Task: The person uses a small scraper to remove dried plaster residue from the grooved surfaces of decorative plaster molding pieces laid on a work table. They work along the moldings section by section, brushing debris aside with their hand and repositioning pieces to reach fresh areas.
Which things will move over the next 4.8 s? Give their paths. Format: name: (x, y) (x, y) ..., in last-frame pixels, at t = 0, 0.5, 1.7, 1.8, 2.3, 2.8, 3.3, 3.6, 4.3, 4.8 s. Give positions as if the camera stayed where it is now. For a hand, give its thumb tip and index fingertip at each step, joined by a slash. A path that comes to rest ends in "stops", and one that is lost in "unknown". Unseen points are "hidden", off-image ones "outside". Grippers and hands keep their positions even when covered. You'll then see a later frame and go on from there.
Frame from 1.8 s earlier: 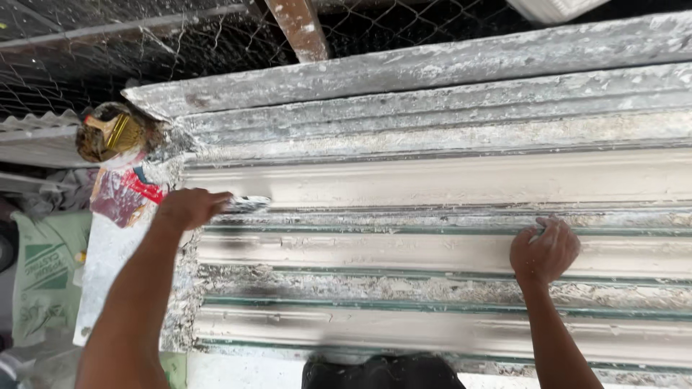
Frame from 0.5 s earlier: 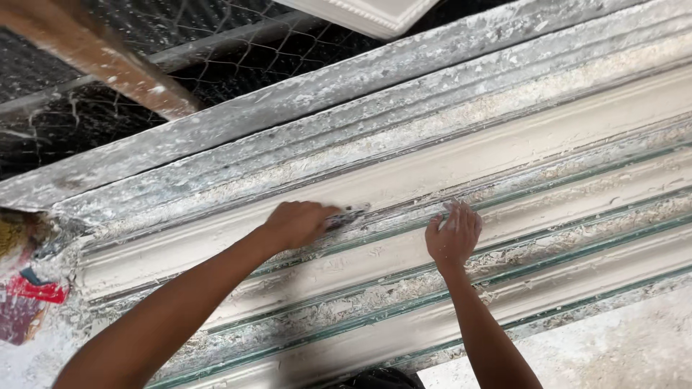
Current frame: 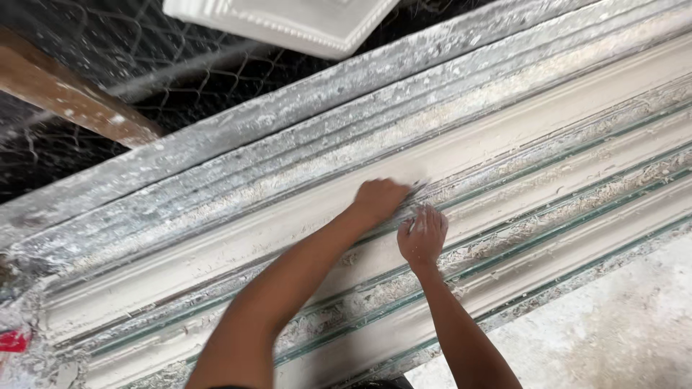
small plaster-crusted metal scraper: (412, 191) (260, 261) (452, 184) (492, 166) (354, 217) (381, 203) (478, 160) (458, 166) (506, 295) (547, 241)
left hand: (402, 199)/(408, 196) (221, 282)/(245, 258) (432, 189)/(434, 184) (469, 170)/(466, 170) (335, 230)/(353, 209) (360, 215)/(373, 200) (460, 168)/(463, 163) (445, 165)/(439, 166) (530, 308)/(505, 309) (572, 258)/(544, 256)
right hand: (411, 219)/(418, 204) (408, 242)/(410, 228) (538, 273)/(533, 266) (548, 239)/(548, 232) (552, 151)/(561, 138) (552, 151)/(557, 138) (549, 152)/(556, 138) (542, 160)/(547, 148) (529, 178)/(517, 169) (553, 169)/(540, 169)

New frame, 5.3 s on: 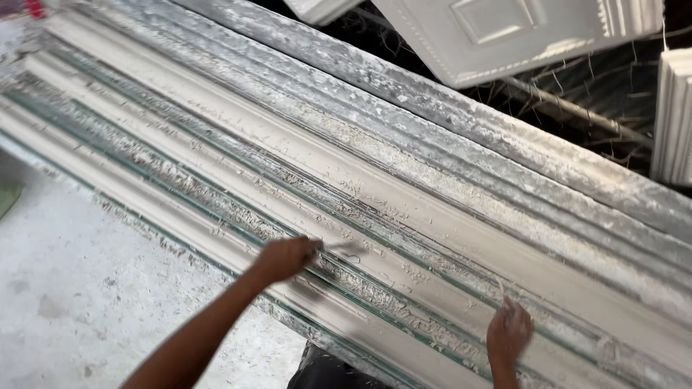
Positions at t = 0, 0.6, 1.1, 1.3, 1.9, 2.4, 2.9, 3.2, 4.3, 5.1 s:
small plaster-crusted metal scraper: (333, 245) (296, 168) (309, 179) (360, 205) (318, 197) (338, 203) (384, 229) (386, 236) (356, 300) (350, 314)
left hand: (316, 255)/(318, 246) (291, 165)/(300, 159) (301, 175)/(307, 170) (349, 202)/(357, 194) (303, 194)/(328, 196) (324, 200)/(340, 200) (361, 221)/(371, 220) (375, 238)/(384, 234) (365, 328)/(356, 313) (366, 330)/(362, 319)
right hand: (504, 305)/(507, 295) (492, 305)/(506, 300) (492, 312)/(505, 306) (492, 310)/(509, 308) (488, 310)/(502, 306) (514, 330)/(528, 329) (513, 328)/(527, 323) (511, 328)/(525, 323) (372, 287)/(362, 281) (381, 267)/(370, 248)

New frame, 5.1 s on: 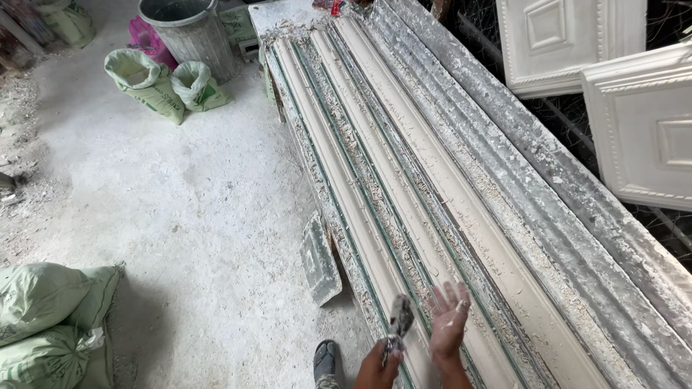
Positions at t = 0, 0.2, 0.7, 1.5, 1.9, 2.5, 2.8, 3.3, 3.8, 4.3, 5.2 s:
small plaster-crusted metal scraper: (397, 326) (408, 310) (411, 330) (464, 276) (451, 247) (470, 282) (512, 363) outside outside outside outside
left hand: (402, 349)/(403, 340) (404, 333)/(404, 324) (407, 353)/(407, 340) (446, 271)/(447, 264) (435, 221)/(449, 232) (462, 272)/(478, 283) (497, 340)/(502, 336) (507, 374)/(515, 378) outside outside outside
right hand: (458, 302)/(454, 286) (432, 308)/(439, 286) (459, 308)/(471, 297) outside outside outside outside outside outside outside outside

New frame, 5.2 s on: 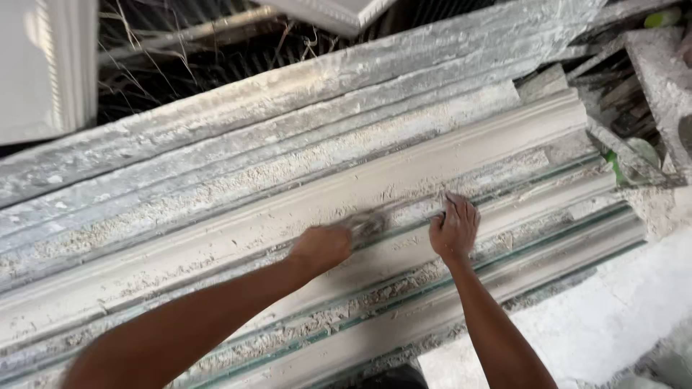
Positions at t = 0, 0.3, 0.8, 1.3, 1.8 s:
small plaster-crusted metal scraper: (361, 226) (386, 213) (374, 219) (415, 206) (400, 207)
left hand: (348, 242)/(349, 237) (354, 234)/(357, 234) (361, 235)/(365, 222) (387, 216)/(388, 206) (369, 230)/(383, 212)
right hand: (441, 217)/(447, 203) (441, 212)/(446, 199) (439, 216)/(441, 203) (424, 218)/(434, 208) (479, 186)/(484, 172)

